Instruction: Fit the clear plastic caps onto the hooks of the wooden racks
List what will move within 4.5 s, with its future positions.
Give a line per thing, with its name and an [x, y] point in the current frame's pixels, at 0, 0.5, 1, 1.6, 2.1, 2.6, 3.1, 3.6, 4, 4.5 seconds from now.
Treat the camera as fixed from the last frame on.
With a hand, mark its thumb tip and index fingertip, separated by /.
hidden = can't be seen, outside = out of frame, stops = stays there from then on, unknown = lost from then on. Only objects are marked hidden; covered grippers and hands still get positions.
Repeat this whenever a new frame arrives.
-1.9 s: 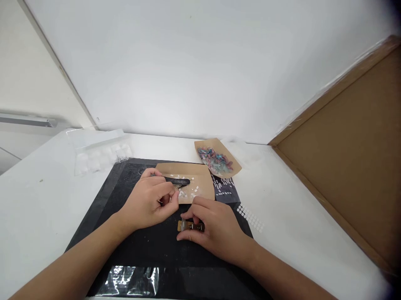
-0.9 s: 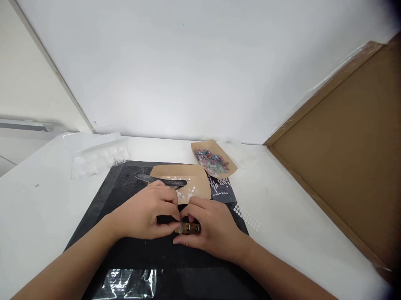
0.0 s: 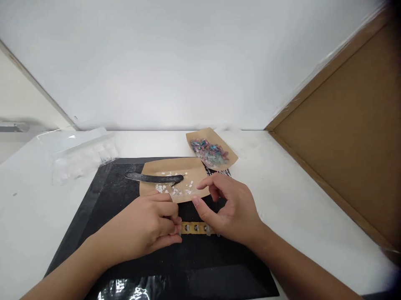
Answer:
clear plastic nail-shaped cap: hidden hidden hidden hidden hidden hidden hidden hidden [218, 156] [211, 172]
left hand: [182, 238]/[176, 237] [184, 236]/[178, 234] [185, 238]/[178, 233] [182, 241]/[177, 231] [179, 220]/[175, 219] [164, 190]/[171, 187] [158, 188]/[172, 170] [160, 192]/[172, 171] [161, 193]/[172, 174] [165, 197]/[177, 185]
right hand: [196, 197]/[201, 190] [193, 198]/[198, 192] [194, 196]/[198, 192] [195, 195]/[199, 191] [203, 179]/[205, 184] [231, 151]/[230, 161] [228, 158]/[219, 157] [228, 172]/[215, 153] [228, 170]/[216, 157] [214, 169]/[216, 158]

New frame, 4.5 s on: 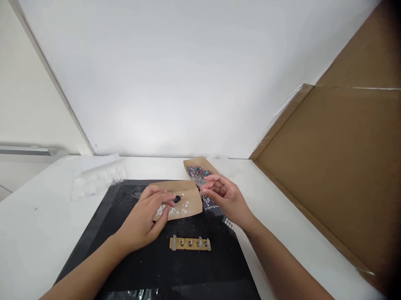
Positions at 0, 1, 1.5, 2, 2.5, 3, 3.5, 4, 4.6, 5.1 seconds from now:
black nail file: [175, 198] [175, 198] [175, 198] [175, 198] [175, 198] [175, 198] [165, 199] [165, 200] [170, 203] [174, 213]
clear plastic nail-shaped cap: [202, 190] [185, 214] [176, 212] [179, 212] [180, 214] [190, 203] [187, 205] [186, 199] [184, 206] [188, 207]
left hand: [167, 209]/[176, 198] [178, 218]/[183, 217] [174, 211]/[175, 213] [176, 212]/[175, 216] [176, 214]/[179, 216] [167, 204]/[169, 196] [161, 203]/[165, 194] [163, 202]/[162, 197] [174, 207]/[173, 219] [179, 218]/[183, 224]
right hand: [204, 188]/[206, 180] [185, 211]/[193, 206] [193, 196]/[188, 207] [183, 212]/[178, 209] [182, 217]/[180, 215] [192, 207]/[195, 211] [191, 205]/[193, 210] [190, 200]/[192, 204] [189, 208]/[188, 210] [192, 207]/[192, 211]

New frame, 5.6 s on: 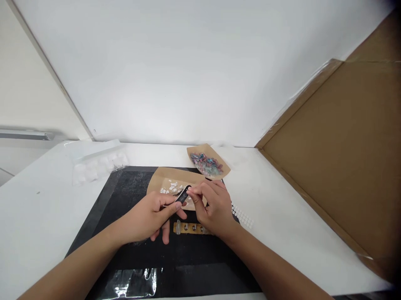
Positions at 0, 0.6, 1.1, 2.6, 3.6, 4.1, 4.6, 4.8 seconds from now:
black nail file: [179, 200] [179, 199] [178, 200] [178, 189] [180, 191] [182, 191] [177, 188] [177, 188]
left hand: [186, 202]/[185, 219] [184, 201]/[177, 223] [183, 199]/[174, 219] [182, 193]/[174, 215] [184, 195]/[176, 216] [184, 195]/[177, 219] [180, 190]/[174, 213] [180, 191]/[174, 213]

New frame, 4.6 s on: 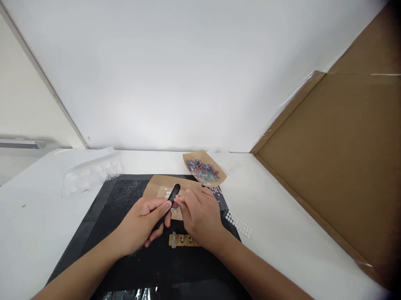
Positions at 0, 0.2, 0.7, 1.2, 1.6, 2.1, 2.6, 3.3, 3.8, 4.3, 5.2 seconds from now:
clear plastic nail-shaped cap: [175, 198] [177, 198] [177, 202] [189, 190] [181, 195] [183, 193] [180, 196] [180, 196] [180, 196] [175, 204] [178, 196]
left hand: [175, 201]/[168, 225] [175, 202]/[168, 226] [175, 204]/[169, 227] [169, 196]/[174, 203] [173, 202]/[177, 199] [174, 202]/[177, 204] [173, 203]/[176, 216] [171, 205]/[174, 214] [171, 204]/[174, 214] [172, 202]/[175, 218] [170, 207]/[176, 212]
right hand: [181, 198]/[183, 208] [181, 197]/[183, 206] [181, 200]/[183, 210] [192, 192]/[193, 196] [185, 195]/[185, 199] [186, 193]/[186, 197] [184, 198]/[186, 208] [183, 197]/[186, 207] [183, 196]/[186, 205] [181, 199]/[186, 212] [183, 198]/[187, 209]

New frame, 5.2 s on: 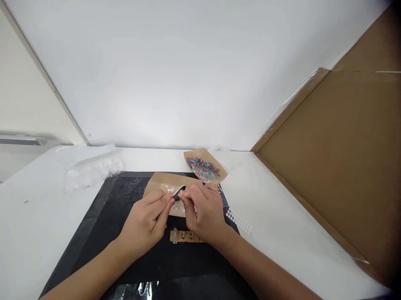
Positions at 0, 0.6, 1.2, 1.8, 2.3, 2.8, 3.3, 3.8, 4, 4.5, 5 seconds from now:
black nail file: [176, 195] [174, 193] [165, 195] [174, 202] [154, 194] stops
clear plastic nail-shaped cap: [180, 193] [198, 184] [193, 185] [186, 195] [180, 204] [186, 212] [185, 212] [185, 214] [185, 214] [185, 213] [186, 216]
left hand: [172, 203]/[178, 208] [169, 199]/[179, 194] [166, 199]/[177, 193] [171, 203]/[177, 198] [176, 202]/[182, 207] [183, 213]/[191, 206] [184, 217]/[182, 213] [185, 218]/[178, 219] [185, 218]/[178, 218] [184, 218]/[179, 217] [185, 221]/[182, 220]
right hand: [185, 194]/[189, 206] [201, 185]/[202, 192] [197, 186]/[198, 190] [190, 195]/[192, 198] [185, 206]/[193, 213] [187, 210]/[195, 219] [181, 218]/[189, 207] [181, 225]/[187, 213] [182, 225]/[187, 214] [187, 226]/[190, 212] [187, 216]/[189, 217]

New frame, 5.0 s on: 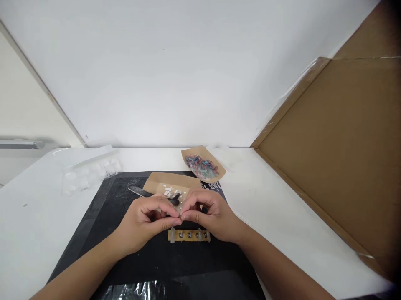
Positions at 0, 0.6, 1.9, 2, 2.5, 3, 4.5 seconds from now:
black nail file: [149, 195] [149, 195] [149, 195] [149, 195] [149, 195] [160, 201] [169, 203]
clear plastic nail-shaped cap: [180, 215] [179, 210] [177, 207] [178, 207] [185, 196] [186, 190] [180, 197]
left hand: [180, 220]/[178, 219] [178, 212]/[176, 209] [171, 208]/[173, 206] [171, 208]/[174, 207] [161, 194]/[164, 189] [163, 201]/[164, 195] [174, 207]/[177, 205]
right hand: [181, 215]/[183, 216] [194, 186]/[197, 202] [179, 212]/[176, 205] [180, 209]/[177, 206] [188, 196]/[187, 197] [190, 190]/[193, 195] [184, 198]/[183, 200]

